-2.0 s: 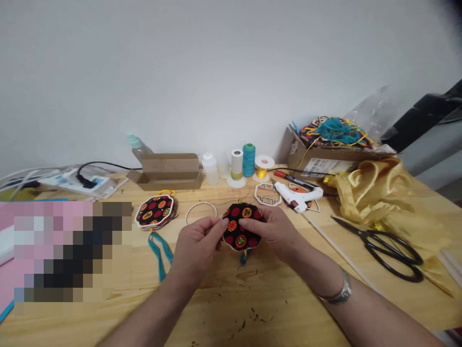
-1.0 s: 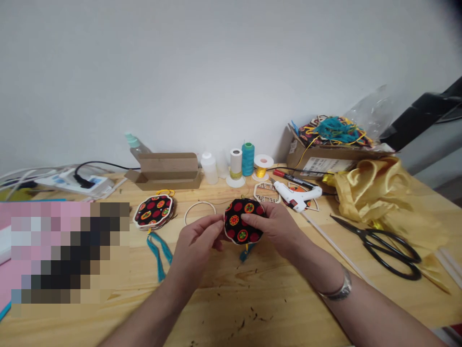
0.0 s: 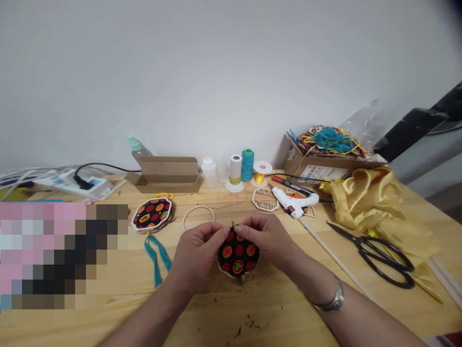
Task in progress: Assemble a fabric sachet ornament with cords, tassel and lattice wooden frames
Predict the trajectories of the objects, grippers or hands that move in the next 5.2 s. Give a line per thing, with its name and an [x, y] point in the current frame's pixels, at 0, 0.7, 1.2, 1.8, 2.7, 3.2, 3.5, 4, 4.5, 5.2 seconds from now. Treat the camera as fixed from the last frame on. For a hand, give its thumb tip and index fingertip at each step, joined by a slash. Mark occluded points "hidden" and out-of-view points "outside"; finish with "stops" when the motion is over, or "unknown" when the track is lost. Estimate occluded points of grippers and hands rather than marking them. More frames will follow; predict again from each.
black patterned fabric sachet with teal tassel: [238, 254] [237, 250] [242, 239] [233, 220] [228, 214] [236, 233] [246, 252] [245, 253] [245, 251] [243, 242]
left hand: [233, 228]/[233, 235] [231, 225]/[233, 231] [232, 223]/[236, 237] [225, 222]/[226, 229] [219, 217]/[222, 224] [234, 230]/[231, 239] [239, 242]/[231, 266] [245, 272]/[238, 247] [239, 273]/[241, 244] [243, 259]/[241, 234]
right hand: [235, 229]/[238, 235] [238, 220]/[238, 233] [244, 213]/[246, 223] [241, 214]/[242, 226] [232, 244]/[226, 238] outside [249, 218]/[249, 230] [256, 224]/[240, 207] [268, 214]/[265, 211] [268, 200]/[263, 202]

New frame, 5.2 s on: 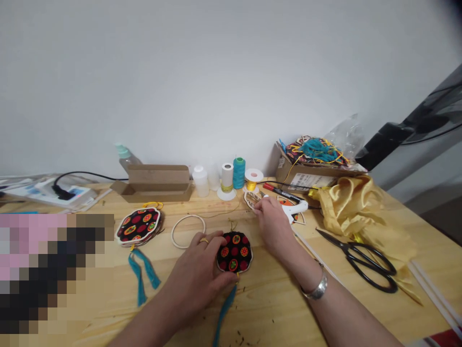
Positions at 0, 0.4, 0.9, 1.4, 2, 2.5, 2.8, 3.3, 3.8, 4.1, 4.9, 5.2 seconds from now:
wooden lattice frame: [254, 200] [221, 223] [214, 229] [204, 221] [202, 222] [205, 225] [203, 220] [214, 225] [230, 262] [242, 284] [246, 297] [247, 298]
white hot glue gun: [290, 209] [290, 209] [290, 209] [280, 210] [282, 206] [333, 172] [273, 226] [265, 228] [266, 231] [264, 235] stops
left hand: [233, 272]/[232, 244] [200, 218]/[214, 223] [206, 223]/[210, 232] [196, 222]/[198, 224] [195, 221]/[199, 224] [199, 225]/[201, 225] [197, 224]/[199, 225] [204, 226]/[207, 233] [218, 261]/[224, 278] [237, 278]/[239, 301] [239, 291]/[241, 315] [238, 291]/[240, 317]
right hand: [259, 209]/[254, 211] [229, 242]/[223, 240] [252, 215]/[245, 207] [291, 216]/[281, 205] [289, 213]/[282, 209] [323, 180]/[312, 175] [274, 237]/[278, 233] [257, 240]/[268, 242] [256, 240]/[270, 245] [254, 244]/[268, 247] stops

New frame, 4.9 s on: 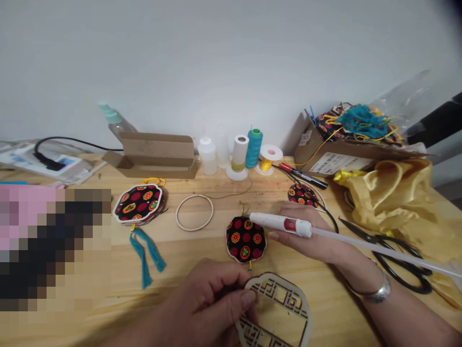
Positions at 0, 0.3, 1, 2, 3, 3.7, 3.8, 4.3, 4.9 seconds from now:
wooden lattice frame: [274, 313] [274, 314] [273, 313] [261, 317] [269, 323] [239, 256] [236, 247] [235, 236] [223, 219]
white hot glue gun: [282, 225] [282, 226] [283, 230] [307, 226] [306, 229] [311, 231] [311, 233] [306, 241] [318, 234]
left hand: [257, 293]/[258, 317] [256, 293]/[257, 318] [257, 292]/[256, 317] [252, 291]/[254, 306] [259, 302]/[255, 322] [227, 238]/[229, 251] [224, 231]/[226, 243] [223, 224]/[222, 237] [209, 213]/[209, 223]
right hand: [268, 234]/[283, 238] [269, 236]/[285, 236] [272, 239]/[287, 239] [297, 239]/[320, 238] [297, 241]/[312, 243] [303, 246]/[320, 244] [302, 249]/[320, 247] [300, 259]/[317, 256] [309, 251]/[329, 249]

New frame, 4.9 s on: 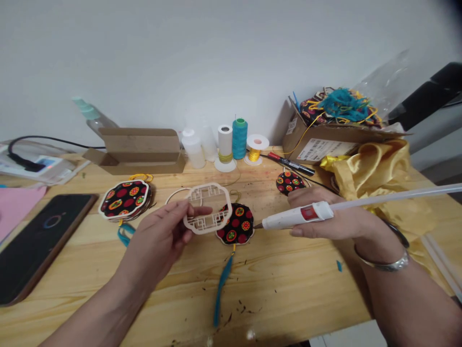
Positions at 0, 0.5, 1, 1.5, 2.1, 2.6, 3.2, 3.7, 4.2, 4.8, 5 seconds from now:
wooden lattice frame: [207, 208] [178, 190] [176, 190] [177, 191] [179, 192] [182, 194] [184, 193] [183, 193] [185, 194] stops
white hot glue gun: [298, 216] [269, 202] [255, 211] [255, 212] [259, 223] [254, 224] [256, 229] [257, 232] [271, 229] [269, 229] [267, 232]
left hand: [192, 203]/[193, 213] [160, 193]/[163, 199] [158, 192]/[161, 201] [160, 194]/[162, 202] [162, 194]/[165, 202] [167, 195]/[168, 203] [166, 195]/[168, 202] [165, 196]/[168, 203] [169, 197]/[171, 203] [172, 197]/[172, 202] [173, 197]/[174, 202]
right hand: [289, 232]/[309, 229] [255, 217]/[273, 220] [242, 221]/[260, 226] [242, 221]/[256, 225] [245, 237]/[266, 234] [240, 240]/[257, 232] [243, 246]/[259, 240] [245, 249]/[260, 244] [260, 248]/[279, 243] stops

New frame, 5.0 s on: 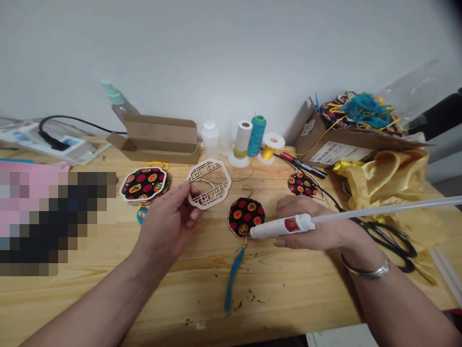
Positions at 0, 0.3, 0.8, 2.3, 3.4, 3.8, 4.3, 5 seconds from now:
wooden lattice frame: [209, 184] [209, 184] [220, 191] [249, 215] [250, 217] stops
white hot glue gun: [283, 227] [288, 224] [306, 224] [305, 180] [307, 181] [306, 181] [306, 182] [301, 188]
left hand: [195, 185]/[196, 189] [193, 184]/[195, 190] [206, 189]/[210, 196] [236, 207]/[237, 196] [245, 238]/[243, 191] stops
right hand: [275, 241]/[292, 239] [280, 239]/[298, 235] [310, 246]/[316, 241] [290, 191]/[282, 186] [290, 193]/[284, 186] [290, 193]/[284, 188] [290, 193]/[282, 185] [283, 204]/[276, 199]

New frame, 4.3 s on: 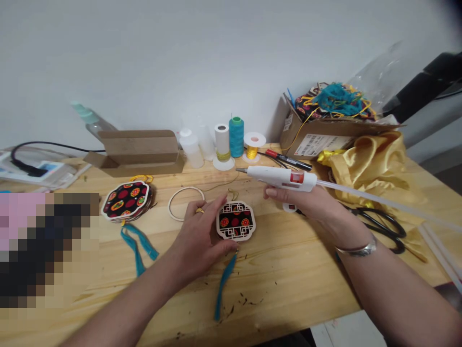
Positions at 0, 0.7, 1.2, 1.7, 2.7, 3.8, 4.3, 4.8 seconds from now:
white hot glue gun: [284, 178] [279, 186] [274, 190] [270, 193] stops
left hand: [234, 238]/[227, 197] [232, 238]/[226, 197] [230, 244]/[219, 198] [229, 243]/[219, 199] [227, 241]/[217, 199] [227, 242]/[220, 205] [224, 240]/[214, 201] [220, 238]/[215, 201]
right hand: [268, 192]/[263, 184] [262, 203]/[257, 199] [261, 208]/[250, 196] [257, 211]/[248, 201] [257, 212]/[248, 204] [257, 211]/[248, 203] [259, 210]/[251, 207] [259, 209]/[252, 206]

